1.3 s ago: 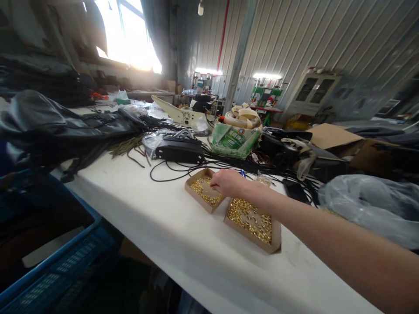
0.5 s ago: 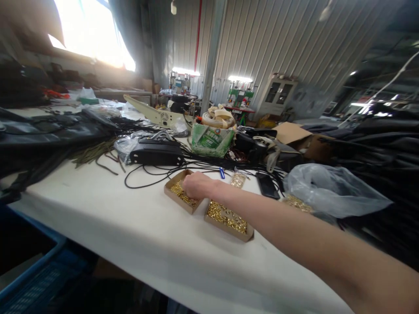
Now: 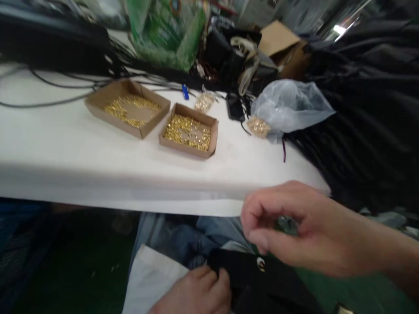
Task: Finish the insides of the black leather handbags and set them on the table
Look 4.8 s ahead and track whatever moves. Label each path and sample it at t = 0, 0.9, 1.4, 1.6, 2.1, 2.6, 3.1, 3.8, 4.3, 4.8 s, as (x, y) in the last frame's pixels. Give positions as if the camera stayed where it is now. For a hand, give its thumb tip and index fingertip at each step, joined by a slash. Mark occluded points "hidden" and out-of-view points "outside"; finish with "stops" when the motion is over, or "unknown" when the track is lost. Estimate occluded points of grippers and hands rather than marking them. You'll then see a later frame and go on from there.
black leather handbag with gold clasp: (262, 286) outside outside outside outside outside outside outside outside (264, 306)
left hand: (228, 305)/(228, 298) (230, 305)/(240, 298) (230, 297)/(239, 289) (231, 298)/(239, 288) (232, 301)/(240, 293) (233, 302)/(241, 291) (235, 303)/(241, 292) (230, 295)/(238, 297) (233, 293)/(249, 279) (229, 288)/(238, 261)
right hand: (251, 233)/(257, 245) outside (241, 278)/(239, 288) (239, 280)/(240, 295) (243, 286)/(245, 303) (242, 281)/(242, 295) (248, 286)/(245, 304) (249, 293)/outside outside/(243, 295) (258, 293)/(254, 300)

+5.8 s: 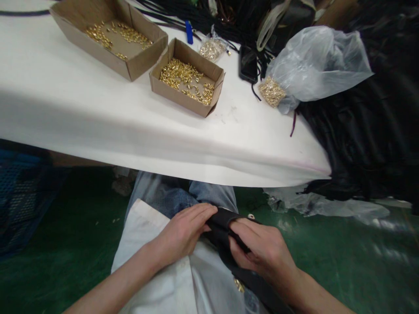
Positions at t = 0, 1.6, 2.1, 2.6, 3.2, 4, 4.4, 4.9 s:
black leather handbag with gold clasp: (239, 249) hidden hidden (209, 226) (239, 247) (232, 240) (227, 240) (218, 232)

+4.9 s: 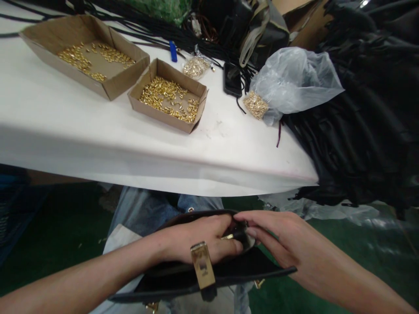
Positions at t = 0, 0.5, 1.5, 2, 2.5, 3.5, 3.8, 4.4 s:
black leather handbag with gold clasp: (203, 260) (198, 256) (206, 215) (197, 214) (190, 213) (210, 265) (205, 270) (202, 269)
left hand: (243, 248)/(236, 242) (235, 245)/(226, 239) (243, 254)/(242, 238) unknown
right hand: (249, 227)/(232, 223) (247, 225)/(233, 225) (249, 208)/(244, 206) (200, 90)/(198, 97) (187, 101)/(192, 98) (238, 249)/(237, 263) (251, 244)/(235, 248) (245, 249)/(232, 260)

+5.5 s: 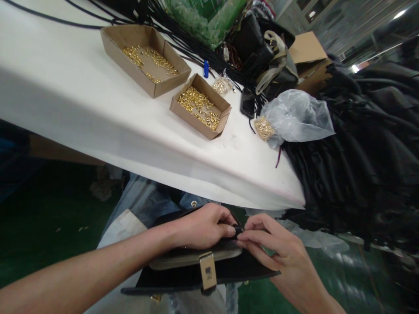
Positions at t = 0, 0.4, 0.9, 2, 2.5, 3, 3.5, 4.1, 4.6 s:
black leather handbag with gold clasp: (200, 257) (199, 261) (197, 265) hidden (222, 268) (209, 268) (222, 275) (222, 276) (218, 276)
left hand: (235, 234)/(239, 238) (235, 234)/(238, 238) (239, 246)/(240, 238) unknown

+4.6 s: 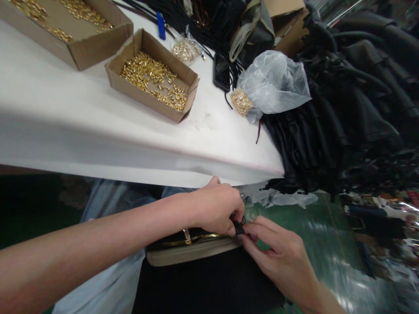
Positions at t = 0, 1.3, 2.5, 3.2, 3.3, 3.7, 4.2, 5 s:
black leather handbag with gold clasp: (203, 266) (203, 263) (221, 243) (211, 245) (211, 246) (214, 248) (202, 247) (216, 236)
right hand: (245, 231)/(242, 238) (248, 227)/(242, 231) (250, 197)/(243, 199) (247, 209)/(246, 216) (246, 208)/(245, 215) (243, 203)/(244, 213) (237, 208)/(235, 218) (239, 208)/(234, 220)

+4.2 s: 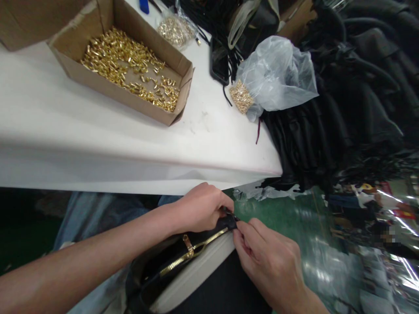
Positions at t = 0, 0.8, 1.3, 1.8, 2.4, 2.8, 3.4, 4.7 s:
black leather handbag with gold clasp: (200, 275) (217, 263) (205, 280) (202, 293) (209, 289) (214, 280) (220, 263) (240, 259)
small gold rivet: hidden hidden hidden hidden (243, 252) hidden hidden (227, 211)
left hand: (223, 213)/(231, 221) (230, 226)/(232, 228) (228, 229)/(218, 236) (226, 247)/(225, 252) (238, 248)/(233, 258) (237, 228)/(231, 231) (237, 208)/(235, 209) (218, 219)/(226, 212)
right hand: (240, 226)/(237, 235) (241, 225)/(236, 238) (245, 241)/(237, 249) (247, 255)/(234, 251) (252, 259)/(248, 267) (248, 228)/(246, 238) (255, 210)/(247, 212) (232, 209)/(225, 204)

